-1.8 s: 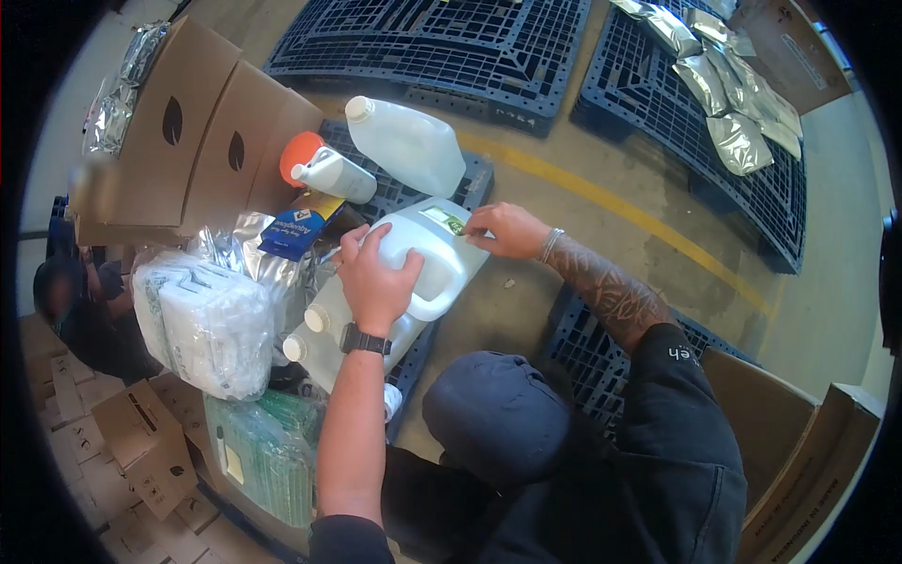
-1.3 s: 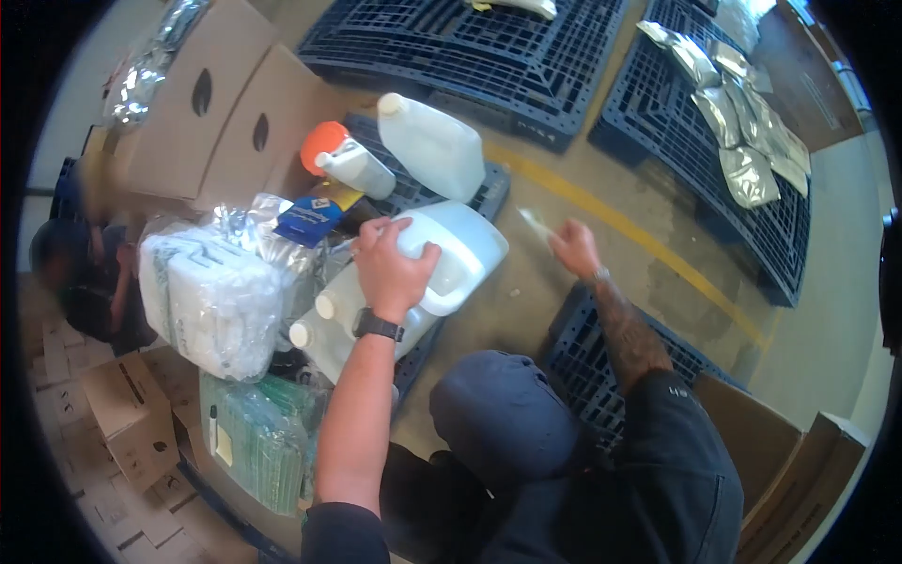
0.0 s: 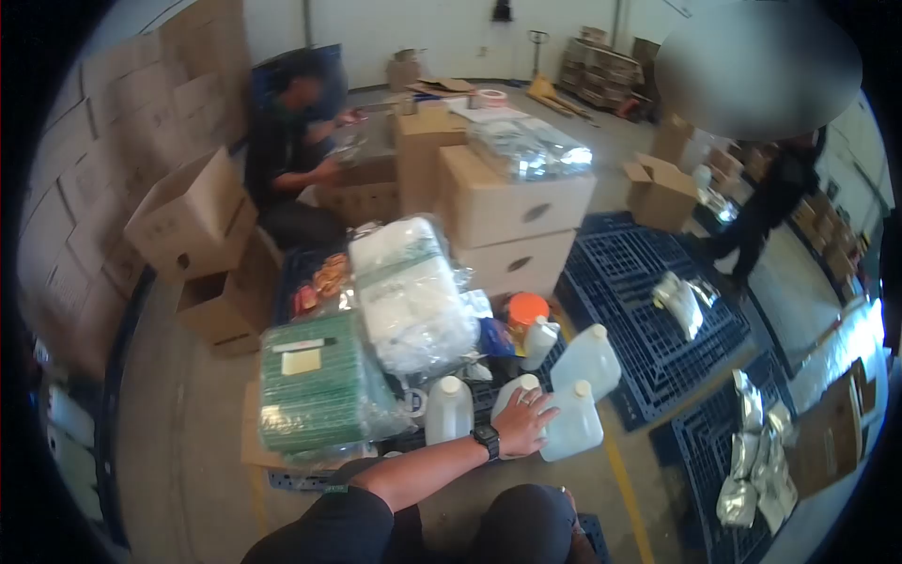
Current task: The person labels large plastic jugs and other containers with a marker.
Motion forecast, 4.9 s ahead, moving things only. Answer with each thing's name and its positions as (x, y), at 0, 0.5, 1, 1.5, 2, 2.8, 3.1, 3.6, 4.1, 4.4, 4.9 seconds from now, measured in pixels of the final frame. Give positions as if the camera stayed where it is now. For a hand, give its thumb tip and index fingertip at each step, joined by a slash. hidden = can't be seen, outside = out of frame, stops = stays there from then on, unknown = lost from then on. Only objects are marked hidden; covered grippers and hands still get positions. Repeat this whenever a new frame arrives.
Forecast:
large translucent plastic jug: (572, 423) (571, 421) (571, 421) (571, 421) (571, 421) (569, 411) (557, 393) (560, 410) stops
large translucent plastic jug: (586, 362) (586, 362) (586, 362) (586, 362) (586, 362) (586, 362) (586, 362) (585, 363) (600, 397) stops
large translucent plastic jug: (516, 403) (531, 424) (515, 414) (517, 414) (519, 413) (528, 417) (525, 420) (522, 415) (519, 413) (520, 414) (516, 423)
left hand: (542, 438)/(553, 407) (513, 456)/(537, 406) (518, 454)/(539, 407) (518, 456)/(541, 408) (518, 458)/(541, 409) (525, 453)/(546, 413) (526, 452)/(545, 413) (529, 451)/(543, 413) (524, 450)/(542, 413) (542, 433)/(543, 397) (612, 391)/(595, 359)
right hand: (546, 474)/(536, 488) (546, 486)/(539, 487) (457, 474)/(461, 473) (464, 448)/(471, 448) (472, 417)/(482, 419) (550, 447)/(585, 432) (555, 430)/(581, 407) (599, 365)/(610, 360) (605, 399)/(615, 399) (602, 399)/(611, 400) (586, 415)/(597, 397)

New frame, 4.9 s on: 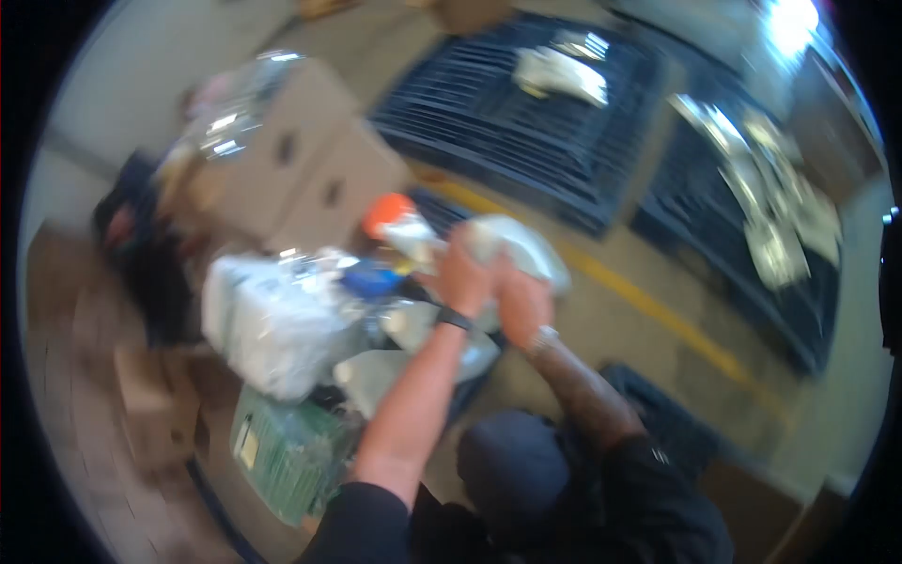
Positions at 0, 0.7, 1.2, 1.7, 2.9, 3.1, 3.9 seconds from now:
green printed sticker: hidden (551, 252) (548, 250) (549, 251) (589, 256) (566, 243) (540, 239)
right hand: (506, 292)/(504, 262) (563, 273)/(560, 269) (557, 267)/(558, 265) (561, 268)/(563, 268) (594, 268)/(601, 270) (569, 248)/(572, 252) (536, 243)/(540, 249)

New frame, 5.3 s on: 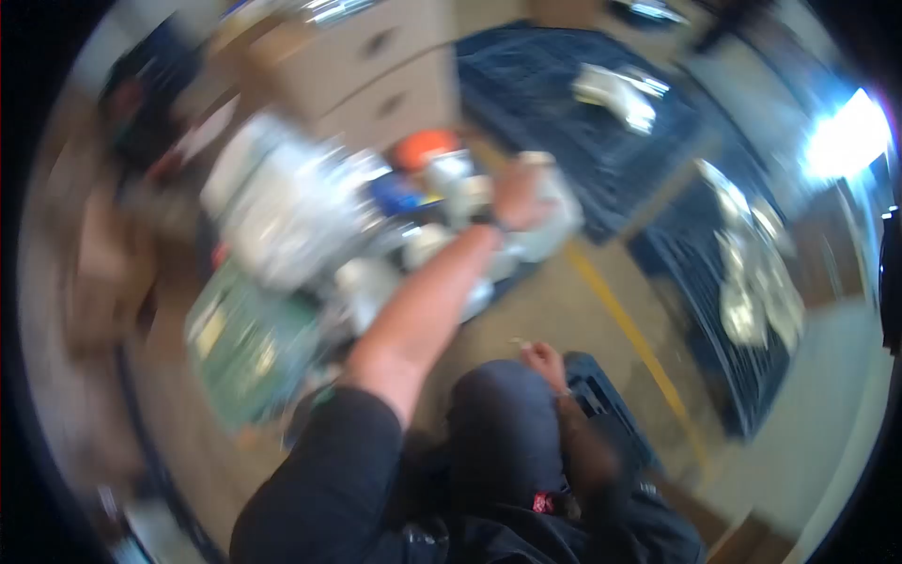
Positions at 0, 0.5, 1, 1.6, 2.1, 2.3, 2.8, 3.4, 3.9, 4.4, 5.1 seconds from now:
stack of yellow-backed labels: (210, 330) (210, 330) (208, 324) (254, 343) (264, 360) (263, 365) (263, 405) (264, 418) (272, 422) (263, 427) (269, 420)
left hand: (557, 202)/(545, 164) (309, 336)/(299, 303) (212, 339)/(209, 332) (232, 351)/(250, 340) (265, 354)/(285, 330) (273, 363)/(286, 337) (284, 396)/(278, 388) (286, 409)/(280, 405) (290, 414)/(285, 410) unknown
right hand: (526, 347)/(525, 348) (490, 344)/(493, 341) (493, 322)/(497, 313) (265, 353)/(265, 327) (290, 354)/(284, 337) (286, 360)/(281, 345) (297, 394)/(282, 399) (292, 407)/(298, 422) (303, 415)/(298, 421) (293, 405)/(303, 423) (293, 399)/(304, 419)

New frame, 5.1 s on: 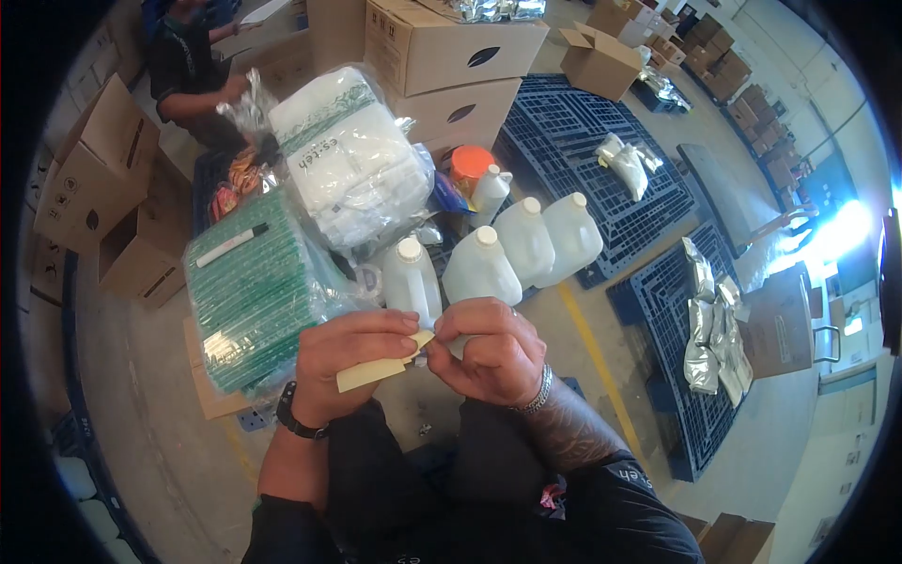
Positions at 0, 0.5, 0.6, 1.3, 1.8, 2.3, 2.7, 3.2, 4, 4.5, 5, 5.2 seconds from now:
large translucent plastic jug: (410, 279) (410, 279) (410, 279) (410, 279) (410, 279) (410, 279) (410, 279) (433, 295) stops
stack of yellow-backed labels: (381, 367) (370, 341) (373, 316) (354, 292) (341, 284) (349, 282) (357, 281) (415, 325) (396, 338) (401, 342) stops
white printed label: hidden (405, 361) (409, 361) (406, 291) (385, 291) (395, 299) (519, 248) (445, 321) (425, 312) (419, 313) (422, 313) (436, 315)
left hand: (405, 357)/(411, 345) (411, 362)/(415, 325) (384, 332)/(411, 300) (362, 277)/(377, 261) (345, 278)/(364, 257) (352, 285)/(391, 259) (361, 285)/(377, 265) (406, 328)/(423, 316) (390, 334)/(404, 327) (394, 338)/(410, 329) stops
right hand: (431, 340)/(472, 354) (438, 332)/(456, 341) (438, 327)/(455, 336) (437, 276)/(450, 256) (434, 269)/(419, 261) (427, 299)/(416, 293) (545, 256)/(523, 246) (454, 320)/(444, 320) (433, 313)/(422, 314) (425, 313)/(416, 320) (417, 329)/(430, 327) (431, 329)/(451, 306)

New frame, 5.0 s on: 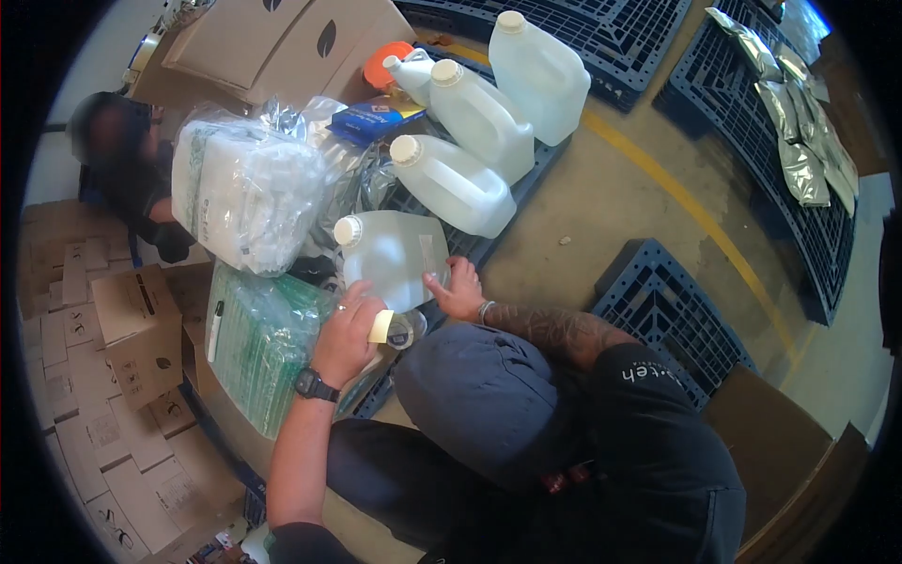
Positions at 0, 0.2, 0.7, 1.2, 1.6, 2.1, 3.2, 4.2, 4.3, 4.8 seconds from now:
stack of yellow-backed labels: (381, 326) (384, 326) (390, 318) (346, 300) (330, 305) (309, 320) (325, 384) (327, 398) stops
yellow backing paper: hidden hidden hidden (379, 320) (387, 374) (399, 436) stops
left hand: (373, 325)/(381, 309) (376, 326)/(384, 309) (385, 321)/(391, 307) (352, 286)/(362, 284) (320, 292)/(349, 283) (320, 305)/(333, 286) (337, 369)/(332, 363) (340, 380)/(334, 371) stops
right hand: (427, 276)/(450, 260) (430, 276)/(447, 234) (430, 304)/(441, 247) (402, 288)/(388, 267) (460, 295)/(461, 292) (338, 309)/(329, 287) (361, 361)/(358, 377) (356, 374)/(355, 389) (356, 374)/(357, 387) (358, 376)/(363, 392)

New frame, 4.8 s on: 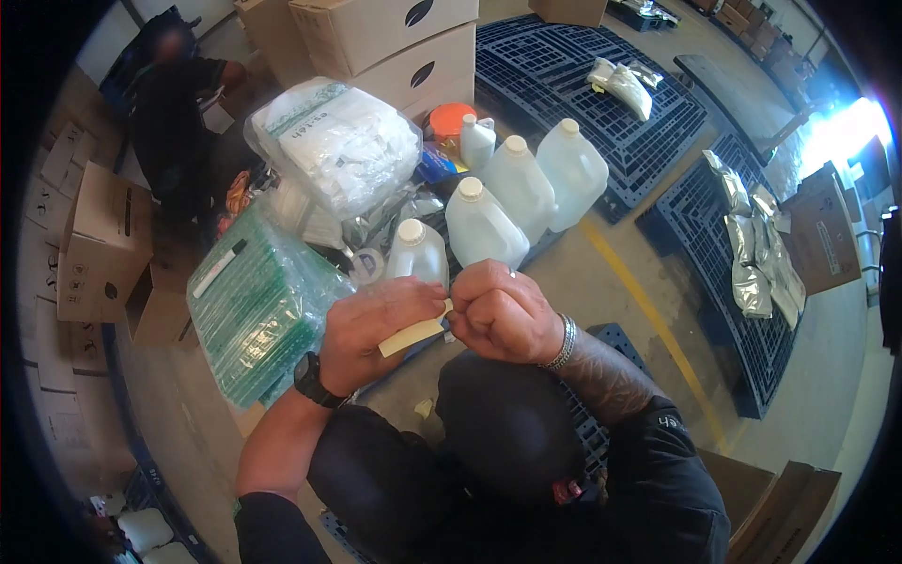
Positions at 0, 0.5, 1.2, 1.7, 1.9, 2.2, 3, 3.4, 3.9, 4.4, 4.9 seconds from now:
large translucent plastic jug: (485, 224) (485, 224) (485, 224) (485, 224) (485, 224) (485, 224) (486, 245) (481, 245) (480, 243) stops
stack of yellow-backed labels: (411, 334) (414, 329) (398, 301) (451, 316) (448, 315) (464, 246) (447, 236) stops
white printed label: hidden hidden (450, 300) (561, 250) (562, 258) (561, 283) (506, 255) (500, 245) (496, 241) (501, 241) hidden
yellow backing paper: hidden hidden (442, 322) (461, 321) (483, 310) (494, 343) stops
left hand: (426, 326)/(440, 307) (425, 322)/(438, 304) (428, 301)/(429, 287) (461, 322)/(462, 310) (457, 325)/(462, 302) (499, 259)/(482, 247) (475, 250)/(458, 235) stops
right hand: (452, 315)/(473, 319) (458, 312)/(483, 316) (464, 288)/(466, 276) (582, 243)/(580, 235) (582, 263)/(580, 253) (573, 278)/(568, 267) (517, 249)/(516, 246) (506, 239)/(514, 243) (498, 239)/(512, 244) (515, 249)/(511, 243) (497, 263)/(500, 234)

